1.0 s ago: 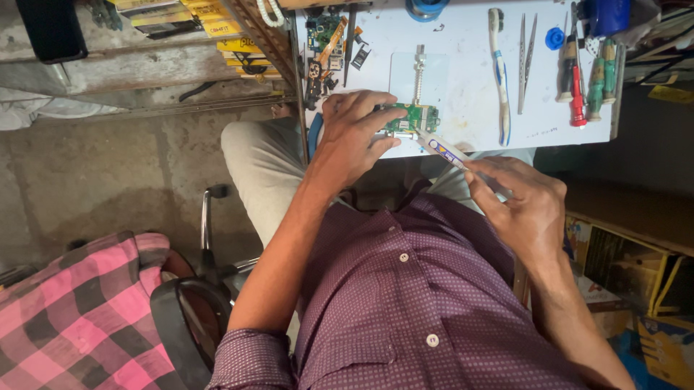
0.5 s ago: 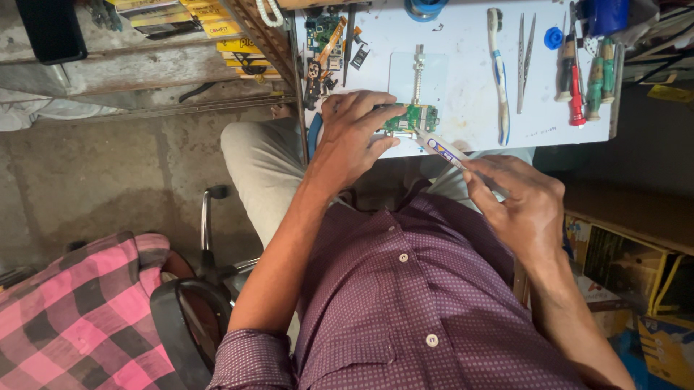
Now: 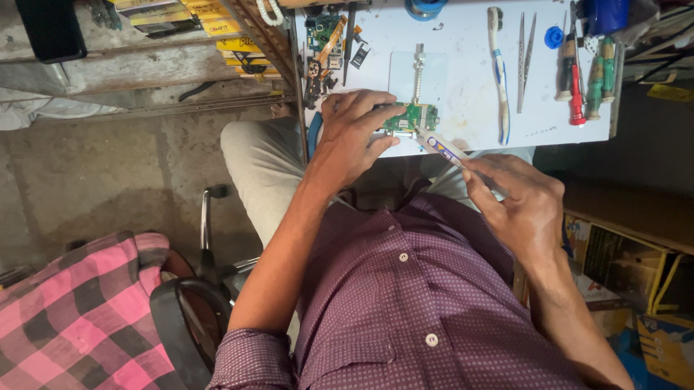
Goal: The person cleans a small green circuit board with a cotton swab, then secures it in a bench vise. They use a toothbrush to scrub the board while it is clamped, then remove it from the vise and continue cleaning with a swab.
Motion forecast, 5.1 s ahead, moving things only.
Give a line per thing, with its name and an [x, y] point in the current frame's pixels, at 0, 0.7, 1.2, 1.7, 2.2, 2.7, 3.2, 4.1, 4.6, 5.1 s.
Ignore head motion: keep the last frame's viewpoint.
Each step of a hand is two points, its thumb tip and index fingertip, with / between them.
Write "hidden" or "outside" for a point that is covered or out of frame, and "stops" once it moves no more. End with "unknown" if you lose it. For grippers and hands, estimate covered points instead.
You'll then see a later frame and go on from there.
white utility knife with colorful label: [455, 158] [454, 157] [457, 162] [458, 168] [445, 173] [435, 171] [452, 166] stops
left hand: [395, 143]/[402, 110] [394, 141]/[401, 105] [397, 144]/[404, 108] [395, 149]/[401, 97] [376, 141]/[388, 93] [375, 144]/[383, 96] [377, 139]/[389, 87] [394, 146]/[401, 87] stops
right hand: [468, 172]/[469, 157] [468, 172]/[469, 159] [471, 178]/[471, 164] [476, 184]/[475, 168] [463, 193]/[466, 179] [449, 191]/[453, 180] [462, 183]/[467, 170] [463, 190]/[466, 177] stops

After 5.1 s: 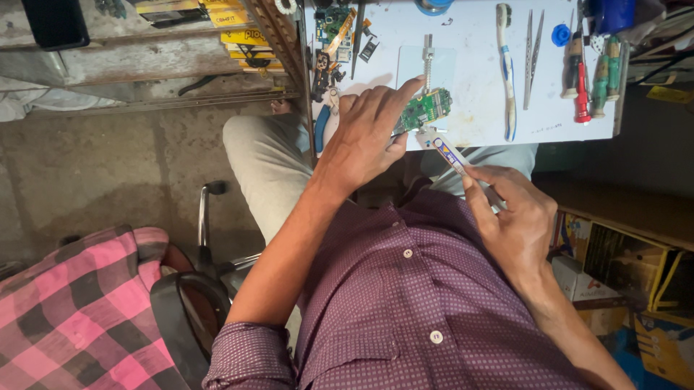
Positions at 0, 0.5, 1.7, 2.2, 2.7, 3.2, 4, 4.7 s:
white utility knife with colorful label: [455, 159] [454, 160] [454, 164] [460, 164] [461, 165] [483, 159] [489, 156] [494, 153]
left hand: [403, 139]/[416, 76] [402, 140]/[414, 77] [401, 141]/[411, 77] [400, 141]/[410, 77] [397, 140]/[414, 97] [398, 138]/[412, 110] [404, 135]/[409, 87] [407, 136]/[422, 80]
right hand: [469, 179]/[472, 165] [466, 179]/[470, 166] [469, 185]/[472, 171] [475, 184]/[478, 170] [477, 183]/[479, 169] [498, 175]/[502, 164] [505, 174]/[508, 161] [510, 171]/[514, 159]

